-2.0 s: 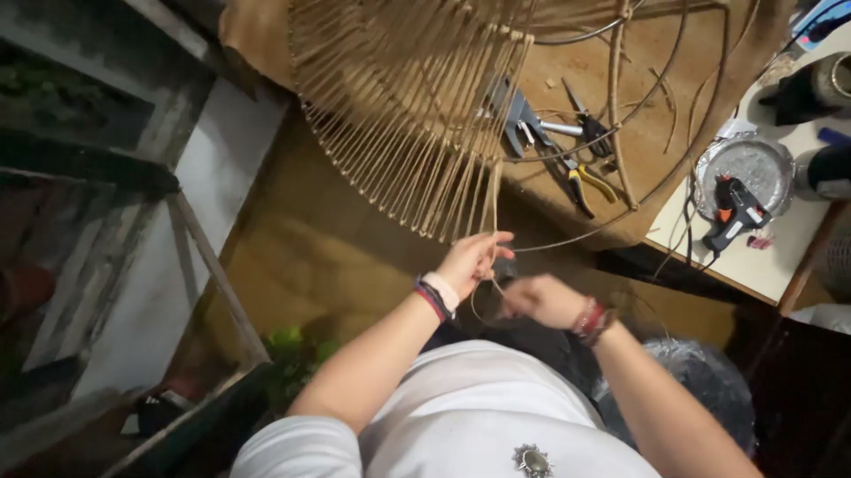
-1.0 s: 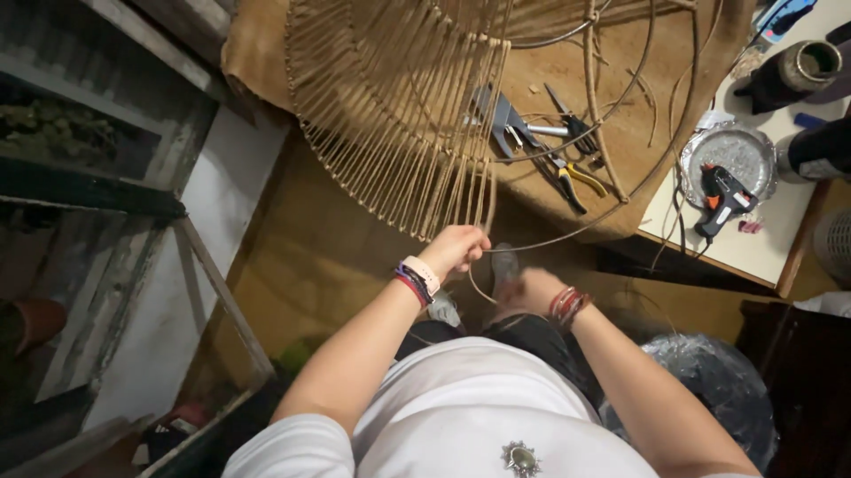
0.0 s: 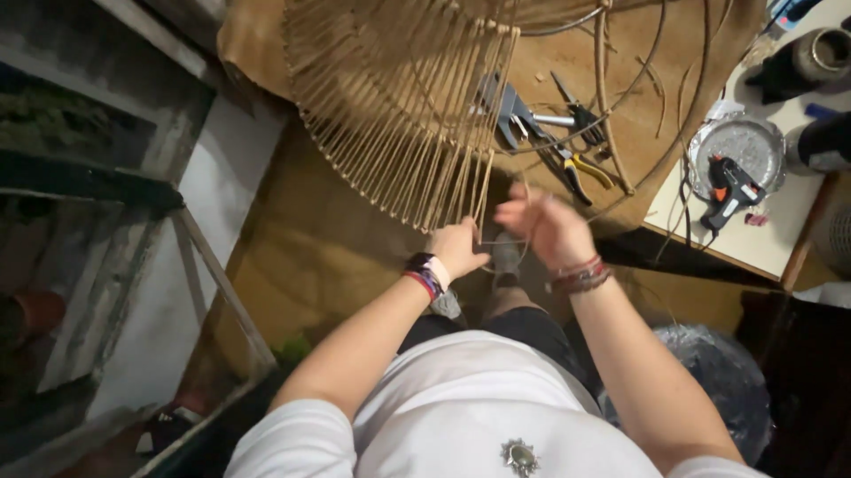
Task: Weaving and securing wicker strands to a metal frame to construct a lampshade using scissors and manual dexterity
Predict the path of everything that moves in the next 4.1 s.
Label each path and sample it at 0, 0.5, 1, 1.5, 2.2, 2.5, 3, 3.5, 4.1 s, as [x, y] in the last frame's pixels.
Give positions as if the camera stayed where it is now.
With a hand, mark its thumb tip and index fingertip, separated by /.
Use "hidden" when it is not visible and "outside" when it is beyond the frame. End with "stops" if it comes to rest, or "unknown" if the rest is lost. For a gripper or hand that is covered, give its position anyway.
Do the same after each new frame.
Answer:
long tan wicker strand: [525, 219] [525, 265] [547, 293] [528, 128] outside outside [577, 119] [508, 172] [501, 223]
left hand: [487, 257]/[472, 239] [494, 257]/[478, 236] [478, 239]/[477, 198] [493, 232]/[489, 198] [526, 49]/[531, 33] [532, 3]/outside [525, 151]/[518, 162] [511, 141]/[523, 154] [486, 152]/[507, 168]
right hand: [540, 194]/[510, 185] [538, 210]/[509, 205] [531, 213]/[508, 206] [544, 147]/[540, 148] outside outside [568, 30]/[553, 42] [511, 210]/[506, 220] [527, 234]/[530, 236]

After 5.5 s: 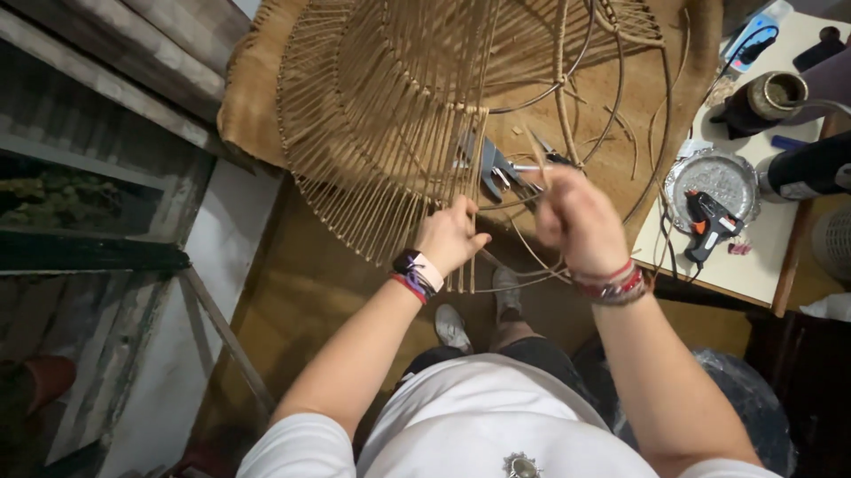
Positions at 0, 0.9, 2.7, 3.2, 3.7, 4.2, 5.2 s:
long tan wicker strand: [529, 252] [557, 179] [503, 1] outside [573, 61] [533, 87] [529, 219]
left hand: [489, 239]/[475, 217] [480, 217]/[485, 176] outside outside/[527, 27] [502, 165]/[508, 169] [507, 168]/[494, 137] [511, 150]/[530, 157]
right hand: [554, 192]/[525, 178] [557, 173]/[567, 166] [493, 38]/[496, 21] [511, 97]/[509, 94] [584, 84]/[550, 88] [547, 162]/[521, 148] [538, 225]/[543, 225]

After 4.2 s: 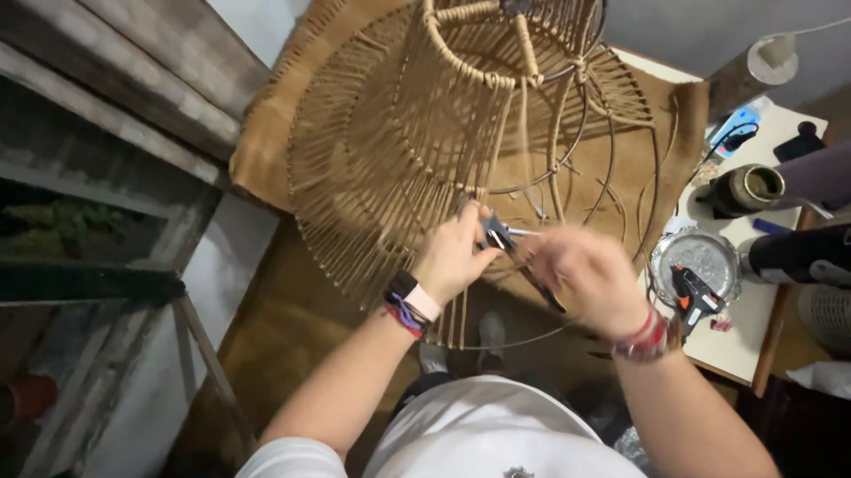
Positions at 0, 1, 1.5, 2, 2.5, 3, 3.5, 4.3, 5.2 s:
long tan wicker strand: [525, 186] [517, 305] [505, 287] [506, 310] [509, 176] [470, 256] [531, 158] [522, 271] [508, 288]
left hand: [499, 252]/[488, 222] [502, 243]/[519, 249] [501, 257]/[491, 237] [504, 257]/[491, 214] [492, 225]/[498, 207] [524, 41]/[505, 47] [529, 178]/[523, 182] [478, 234]/[482, 237] [501, 227]/[514, 240]
right hand: [534, 261]/[511, 243] [525, 309]/[530, 308] [538, 280]/[518, 249] [541, 257]/[518, 231] [518, 148]/[509, 137] [497, 77]/[490, 77] [521, 153]/[508, 139] [532, 243]/[535, 250] [529, 304]/[534, 310]

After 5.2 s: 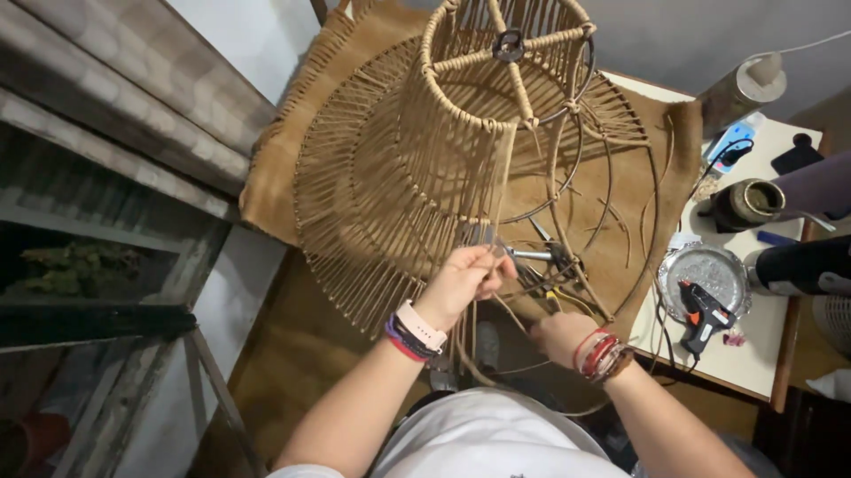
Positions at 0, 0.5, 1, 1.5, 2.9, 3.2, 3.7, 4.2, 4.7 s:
long tan wicker strand: [512, 315] [513, 295] [575, 267] [528, 335] [516, 296] [496, 252] [492, 251] [507, 217] [573, 303]
left hand: [502, 257]/[514, 269] [502, 268]/[514, 273] [483, 236]/[504, 242] [498, 257]/[483, 247] [490, 242]/[503, 265] [486, 250]/[501, 264] [498, 297]/[494, 278] [521, 264]/[520, 233] [488, 277]/[497, 285]
right hand: [534, 329]/[539, 334] [530, 318]/[533, 315] [600, 172]/[566, 161] [564, 256]/[523, 231] [524, 315]/[531, 307] [494, 234]/[498, 230] [495, 230]/[502, 230] [496, 196]/[501, 204] [597, 282]/[581, 297]

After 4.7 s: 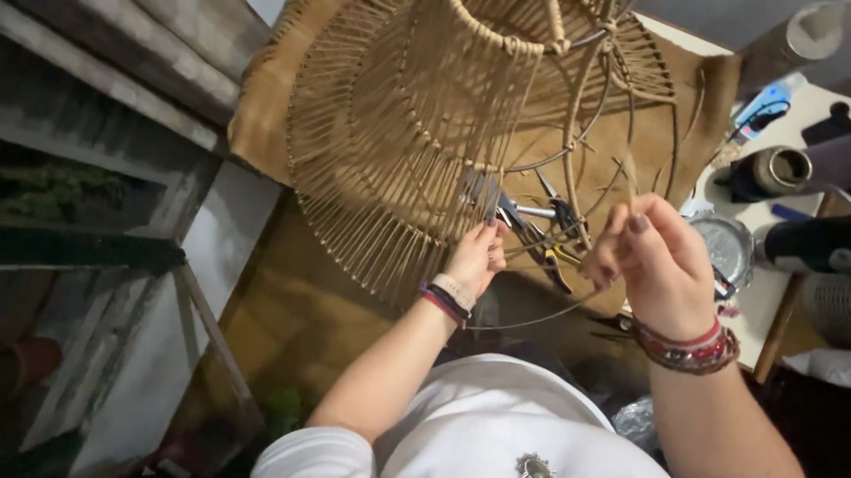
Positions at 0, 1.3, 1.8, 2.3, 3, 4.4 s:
long tan wicker strand: [585, 252] [504, 329] [503, 319] [501, 333] [507, 308] [521, 270]
left hand: [494, 223]/[502, 232] [488, 270]/[498, 290] [485, 280]/[483, 305] [483, 282]/[484, 309] [491, 267]/[492, 265] [506, 273]/[506, 264]
right hand: [624, 224]/[603, 240] [515, 343]/[508, 343] [521, 336]/[521, 349] [518, 346]/[516, 343] [541, 278]/[526, 268] [502, 228]/[500, 230]

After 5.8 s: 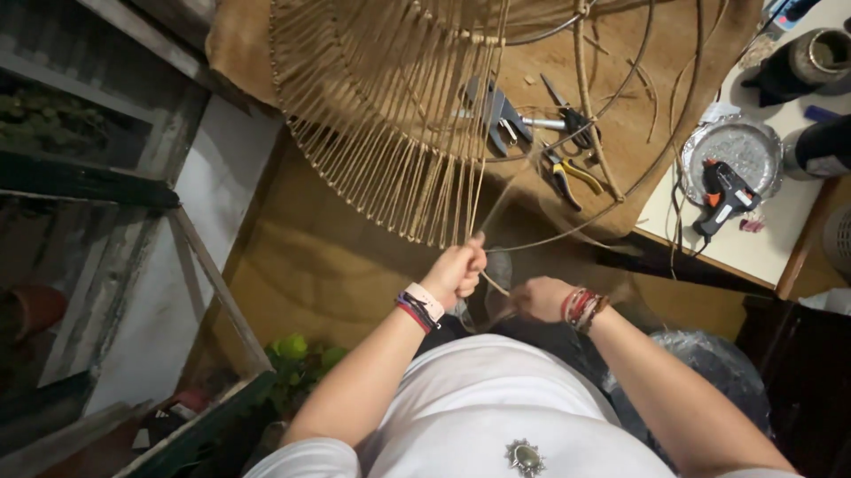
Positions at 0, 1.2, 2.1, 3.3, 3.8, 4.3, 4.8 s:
long tan wicker strand: [496, 285] [479, 234] [489, 247] [500, 304] [495, 314] [486, 318] [494, 304]
left hand: [484, 245]/[484, 269] [474, 255]/[483, 253] [478, 249]/[482, 243] [483, 278]/[486, 297] [483, 282]/[479, 304] [487, 289]/[479, 294] [486, 285]/[473, 291]
right hand: [519, 304]/[510, 298] [506, 201]/[489, 191] [507, 213]/[502, 215] [513, 308]/[513, 305] [516, 309]/[515, 310] [503, 309]/[491, 288] [514, 294]/[496, 277]

